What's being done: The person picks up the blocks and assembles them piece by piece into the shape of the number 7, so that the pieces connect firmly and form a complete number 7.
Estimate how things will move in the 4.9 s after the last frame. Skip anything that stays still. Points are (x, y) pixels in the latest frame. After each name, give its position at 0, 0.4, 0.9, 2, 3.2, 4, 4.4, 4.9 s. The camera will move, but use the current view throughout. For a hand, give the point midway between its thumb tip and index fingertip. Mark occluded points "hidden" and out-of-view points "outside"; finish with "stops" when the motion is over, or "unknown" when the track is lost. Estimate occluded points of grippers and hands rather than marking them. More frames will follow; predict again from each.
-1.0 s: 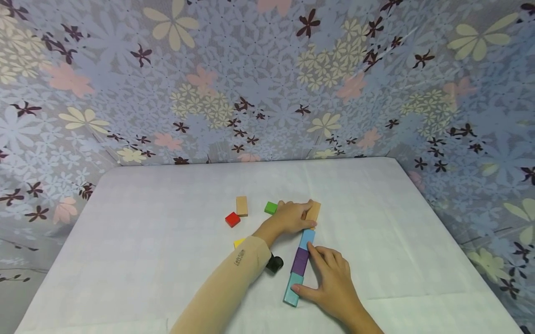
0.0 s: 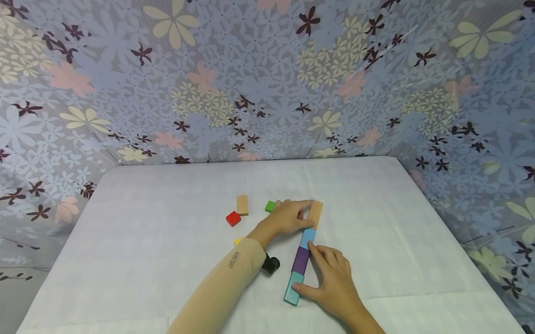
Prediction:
small green square block: (271, 207) (271, 207) (272, 206) (287, 199) (308, 195) (318, 196) stops
left hand: (320, 210) (293, 198) (286, 203) (295, 200) (314, 188) (321, 192) (323, 193) (314, 186)

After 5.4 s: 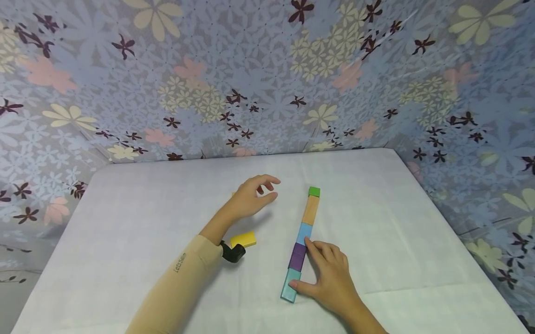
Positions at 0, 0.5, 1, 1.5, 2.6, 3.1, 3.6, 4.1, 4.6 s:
yellow rectangular block: (243, 240) (243, 240) (243, 240) (248, 240) (269, 212) (292, 198) (296, 192) stops
left hand: (286, 188) (261, 227) (253, 241) (255, 242) (278, 214) (300, 201) (304, 193) (307, 190) (299, 182)

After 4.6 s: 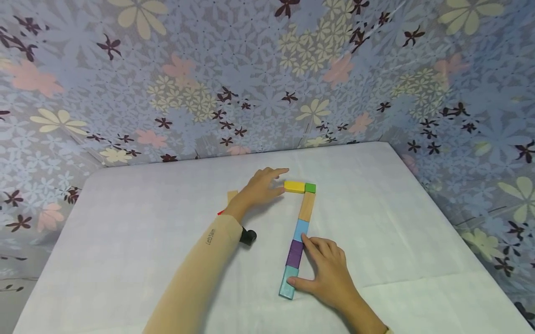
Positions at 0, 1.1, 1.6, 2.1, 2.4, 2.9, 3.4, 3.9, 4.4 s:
plain wooden rectangular block: (232, 197) (236, 199) (247, 195) (268, 190) (270, 187) stops
left hand: (294, 179) (246, 198) (255, 193) (274, 188) (278, 186) (283, 186) (260, 182) (235, 215) (237, 211)

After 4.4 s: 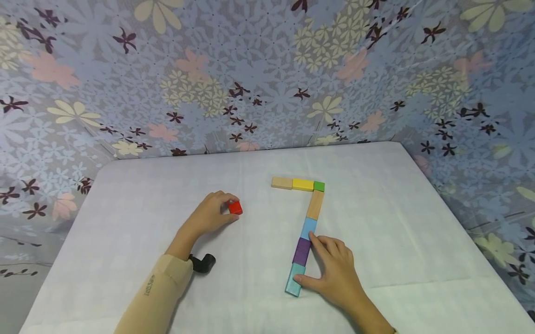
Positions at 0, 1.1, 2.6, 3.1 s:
small red square block: (235, 208) (264, 183) stops
left hand: (246, 209) (273, 183) (281, 181) (281, 182)

